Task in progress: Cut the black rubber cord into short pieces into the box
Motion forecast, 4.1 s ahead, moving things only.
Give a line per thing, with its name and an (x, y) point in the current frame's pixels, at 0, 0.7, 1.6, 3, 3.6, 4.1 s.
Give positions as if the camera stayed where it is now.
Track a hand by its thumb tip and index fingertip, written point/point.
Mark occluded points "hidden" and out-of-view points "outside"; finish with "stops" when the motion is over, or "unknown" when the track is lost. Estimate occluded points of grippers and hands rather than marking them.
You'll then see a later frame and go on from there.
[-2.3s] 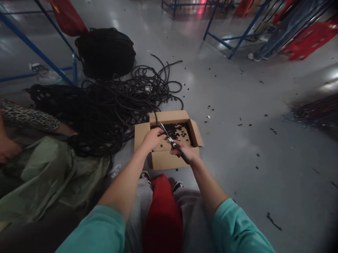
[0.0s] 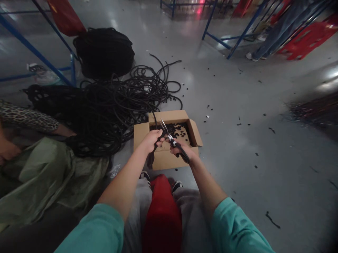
left hand: (166, 129)/(165, 136) (164, 132)/(162, 129) (160, 130)/(159, 131) (161, 134)/(161, 132) (163, 136)/(165, 136) (162, 132)/(160, 138)

